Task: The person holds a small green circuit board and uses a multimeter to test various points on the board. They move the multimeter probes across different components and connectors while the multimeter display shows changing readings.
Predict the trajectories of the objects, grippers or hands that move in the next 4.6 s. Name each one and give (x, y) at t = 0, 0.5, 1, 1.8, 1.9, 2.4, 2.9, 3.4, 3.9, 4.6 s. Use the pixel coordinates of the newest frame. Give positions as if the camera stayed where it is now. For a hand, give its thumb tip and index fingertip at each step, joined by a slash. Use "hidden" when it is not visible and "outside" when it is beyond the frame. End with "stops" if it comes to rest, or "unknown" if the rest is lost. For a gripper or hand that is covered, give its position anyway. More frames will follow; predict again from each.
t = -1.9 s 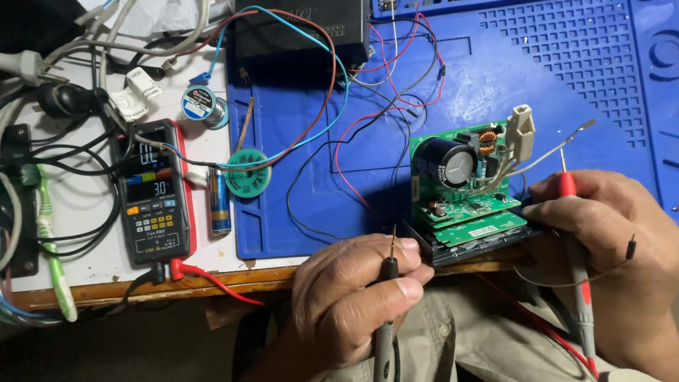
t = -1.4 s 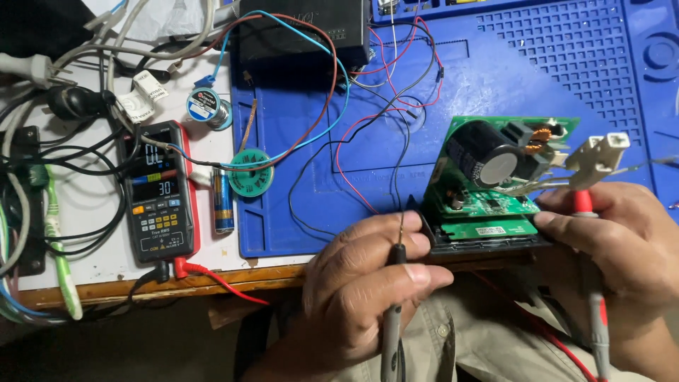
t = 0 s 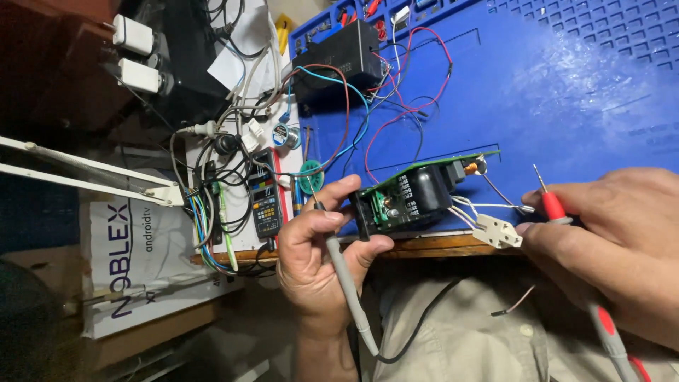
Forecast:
green circuit board assembly with black faceplate: (416, 197) (413, 195) (413, 190) (486, 185) (487, 188) (495, 191) (490, 190) (490, 192) (479, 183) (497, 190)
gray multimeter probe with black lead: (342, 271) (338, 264) (344, 271) (378, 261) (378, 258) (375, 251) (372, 248) (383, 252) (386, 261) (400, 270)
red and gray multimeter probe: (581, 271) (592, 268) (585, 259) (657, 259) (664, 258) outside outside outside (656, 254) (648, 289)
left hand: (386, 245)/(335, 222) (385, 245)/(331, 218) (388, 239)/(333, 225) (421, 230)/(415, 217) (419, 225)/(415, 211) (417, 209)/(417, 200) (413, 205)/(414, 194) (431, 224)/(418, 186) (422, 234)/(412, 226) (457, 264)/(420, 225)
right hand: (526, 232)/(557, 265) (537, 234)/(535, 236) (516, 245)/(521, 219) (587, 230)/(604, 211) (595, 222)/(611, 200) (627, 188)/(634, 157) (622, 181)/(624, 146) (606, 189)/(610, 160) (580, 201)/(596, 196) (597, 253)/(610, 229)

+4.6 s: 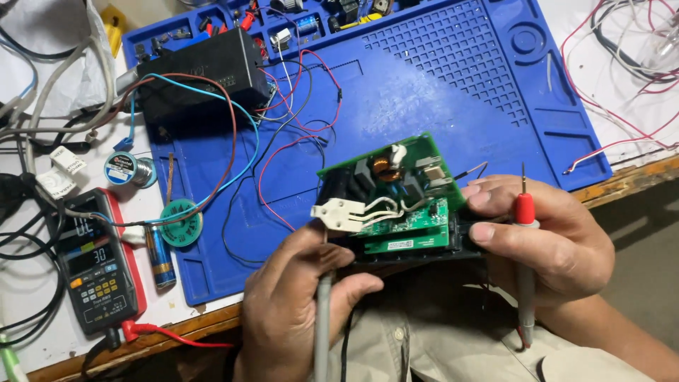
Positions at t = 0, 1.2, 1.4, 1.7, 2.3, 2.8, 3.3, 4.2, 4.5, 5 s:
green circuit board assembly with black faceplate: (401, 204) (413, 210) (410, 210) (411, 210) (412, 208) (411, 208) (409, 209) (409, 227) stops
gray multimeter probe with black lead: (323, 313) (349, 213) (344, 208) (345, 206) (348, 206) (349, 207) (343, 212) (311, 236) (313, 235) (325, 236)
red and gray multimeter probe: (525, 265) (519, 259) (518, 257) (517, 256) (517, 253) (519, 253) (520, 251) (523, 263) (517, 268) (524, 258)
left hand: (379, 286)/(336, 254) (422, 132)/(413, 130) (414, 129)/(408, 139) (414, 126)/(408, 142) (413, 126)/(407, 141) (412, 125)/(405, 137) (406, 126)/(399, 138) (393, 150)/(386, 154) (392, 151)/(387, 154) (393, 146)/(385, 148)
right hand: (484, 245)/(489, 223) (454, 217)/(467, 207) (451, 214)/(466, 206) (448, 216)/(467, 207) (447, 215)/(467, 205) (452, 209)/(466, 205) (452, 213)/(468, 205) (469, 240)/(470, 221) (448, 235)/(462, 225) (463, 270)/(474, 210)

